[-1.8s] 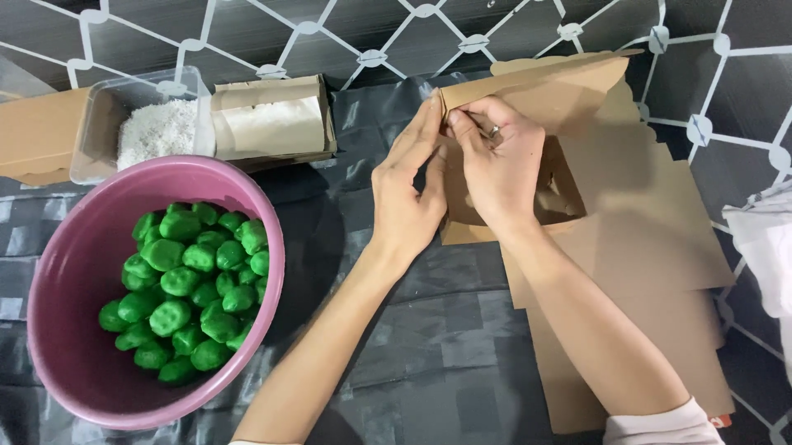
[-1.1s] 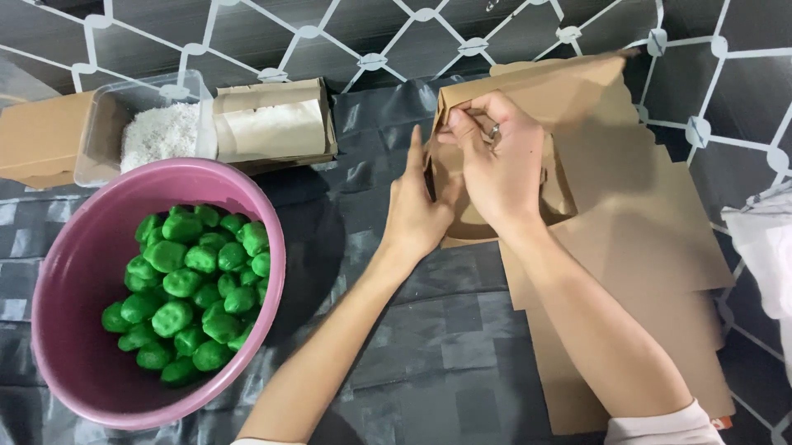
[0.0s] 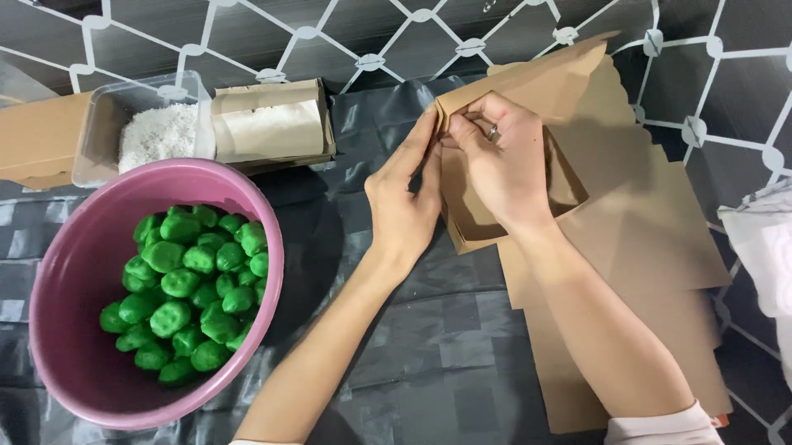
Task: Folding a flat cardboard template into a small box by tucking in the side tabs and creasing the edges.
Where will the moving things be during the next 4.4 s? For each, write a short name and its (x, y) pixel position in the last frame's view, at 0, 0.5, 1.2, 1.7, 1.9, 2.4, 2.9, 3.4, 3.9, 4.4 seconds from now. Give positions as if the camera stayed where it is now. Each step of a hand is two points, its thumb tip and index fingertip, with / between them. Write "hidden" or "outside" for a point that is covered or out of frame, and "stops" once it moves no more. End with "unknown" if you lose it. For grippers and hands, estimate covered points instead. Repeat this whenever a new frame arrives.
brown cardboard box with hinged lid: (520, 146) (526, 151) (524, 150) (526, 145) (516, 137) (513, 133) (519, 140) (523, 144) (507, 180) (516, 178)
left hand: (432, 148)/(432, 108) (436, 129)/(435, 96) (435, 125)/(431, 106) (449, 131)/(448, 113) (443, 127)/(442, 111) (446, 131)/(442, 115) (439, 127)/(440, 114) (443, 130)/(442, 114) (433, 131)/(432, 118) (433, 123)/(429, 114)
right hand: (453, 117)/(447, 120) (450, 112)/(452, 105) (451, 112)/(449, 105) (460, 99)/(460, 107) (463, 101)/(458, 107) (455, 103)/(455, 108) (453, 123)/(453, 117) (462, 130)/(449, 116) (462, 135)/(455, 127) (444, 124)/(442, 115)

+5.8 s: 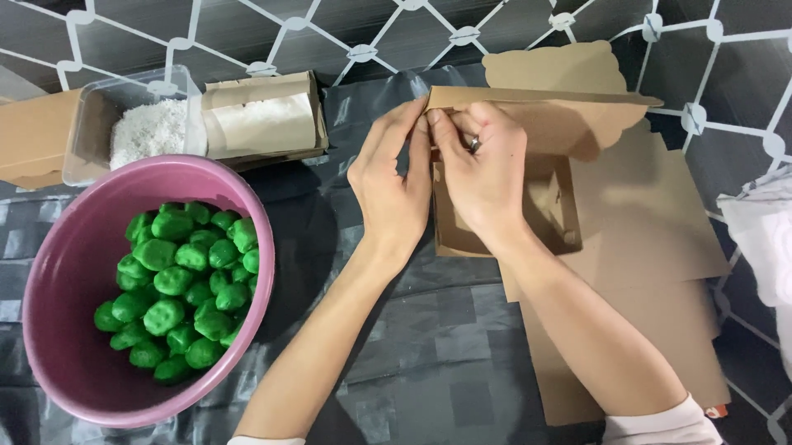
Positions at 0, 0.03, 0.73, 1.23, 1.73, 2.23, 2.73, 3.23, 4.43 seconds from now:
brown cardboard box with hinged lid: (526, 167) (527, 168) (481, 196) (483, 186) (466, 158) (466, 162) (460, 158) (456, 167) (465, 173)
left hand: (420, 119)/(423, 95) (420, 119)/(422, 95) (414, 119)/(412, 105) (428, 123)/(391, 73) (380, 121)/(380, 74) (381, 118)/(384, 91) (388, 131)/(389, 100) (389, 131)/(397, 112) (398, 129)/(408, 103)
right hand: (436, 116)/(433, 126) (439, 117)/(436, 127) (539, 160)/(557, 50) (553, 94)/(526, 97) (572, 85)/(569, 41) (546, 90)/(550, 77) (508, 134)/(517, 116) (518, 127)/(527, 120) (524, 106)/(545, 106)

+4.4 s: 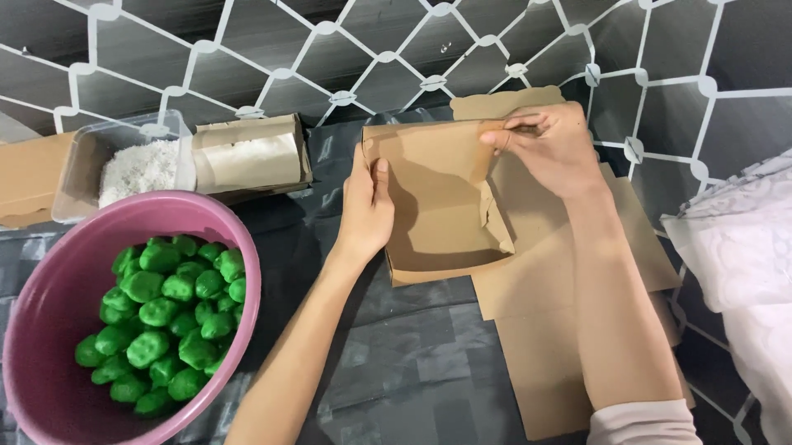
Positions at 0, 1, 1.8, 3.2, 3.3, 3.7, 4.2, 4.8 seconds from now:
left hand: (377, 164)/(385, 142) (381, 160)/(390, 151) (384, 162)/(391, 160) (385, 163)/(391, 167) (385, 163)/(390, 168) (385, 161)/(389, 165) (381, 157)/(392, 130) (363, 150)/(354, 124)
right hand: (486, 143)/(504, 143) (532, 140)/(509, 117) (512, 125)/(522, 115) (526, 107)/(509, 96) (524, 105)/(513, 101) (508, 125)/(494, 96) (515, 103)/(501, 115) (491, 122)/(494, 116)

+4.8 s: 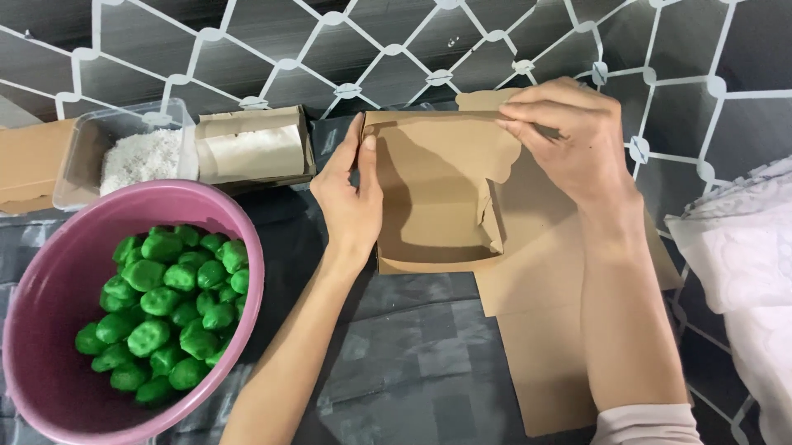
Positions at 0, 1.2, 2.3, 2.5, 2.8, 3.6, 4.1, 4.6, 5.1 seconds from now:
brown cardboard box with hinged lid: (437, 190) (466, 197) (470, 200) (476, 191) (481, 192) (487, 203) (480, 214) (470, 209) (474, 206)
left hand: (368, 143)/(359, 116) (403, 166)/(399, 136) (402, 154)/(400, 150) (405, 157)/(399, 150) (413, 156)/(401, 131) (414, 161)/(413, 138) (399, 162)/(401, 147) (395, 156)/(397, 143) (400, 153)/(402, 144)
right hand: (498, 117)/(502, 111) (433, 129)/(421, 133) (404, 150)/(426, 175) (431, 172)/(421, 139) (412, 154)/(417, 150) (424, 159)/(417, 152) (426, 161)/(423, 153) (409, 152)/(410, 145) (412, 152)/(413, 148)

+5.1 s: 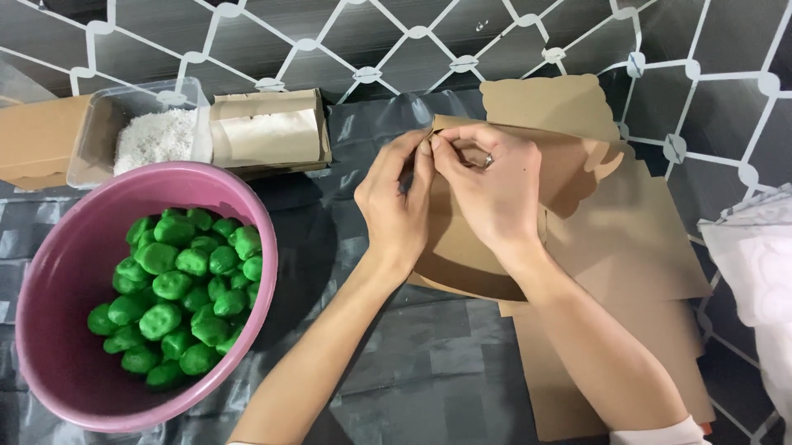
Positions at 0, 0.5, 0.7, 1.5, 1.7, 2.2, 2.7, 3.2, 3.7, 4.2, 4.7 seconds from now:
brown cardboard box with hinged lid: (500, 203) (486, 215) (468, 217) (453, 197) (448, 189) (441, 182) (439, 185) (437, 188) (435, 187) (430, 187) (428, 186)
left hand: (424, 143)/(426, 133) (412, 139)/(413, 133) (402, 139)/(401, 130) (536, 155)/(538, 121) (524, 140)/(521, 115) (509, 144)/(498, 135) (512, 149)/(517, 133) (511, 152)/(515, 142) (511, 147)/(516, 137) (508, 143)/(509, 130) (503, 142)/(502, 132)
right hand: (436, 142)/(437, 138) (442, 180)/(423, 188) (515, 222)/(502, 231) (578, 146)/(547, 126) (549, 140)/(545, 111) (540, 135)/(540, 117) (538, 139)/(546, 123) (527, 141)/(536, 125) (523, 134)/(538, 118) (517, 130)/(532, 110) (516, 133)/(533, 113)

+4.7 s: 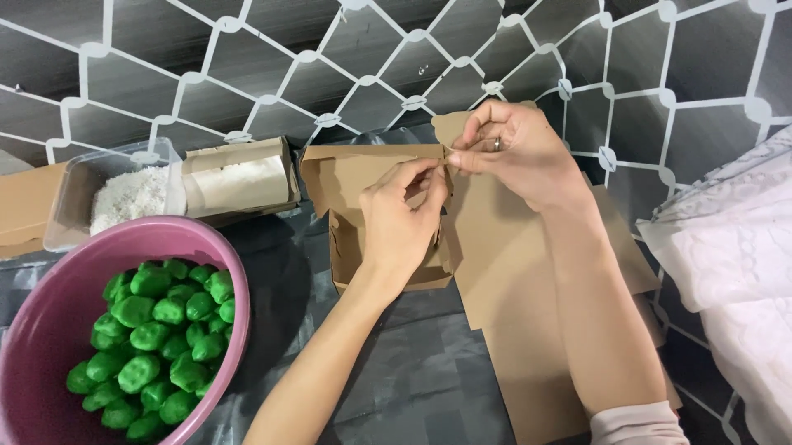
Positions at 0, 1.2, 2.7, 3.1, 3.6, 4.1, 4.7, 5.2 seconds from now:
left hand: (439, 170)/(437, 162) (424, 164)/(435, 158) (427, 165)/(426, 168) (434, 170)/(437, 173) (430, 163)/(433, 168) (428, 161)/(433, 164) (428, 154)/(434, 156) (342, 131)/(300, 97)
right hand: (451, 161)/(463, 143) (444, 164)/(462, 144) (448, 166)/(441, 157) (450, 162)/(446, 149) (444, 161)/(441, 151) (438, 163)/(437, 151) (438, 158)/(434, 130) (444, 151)/(468, 165)

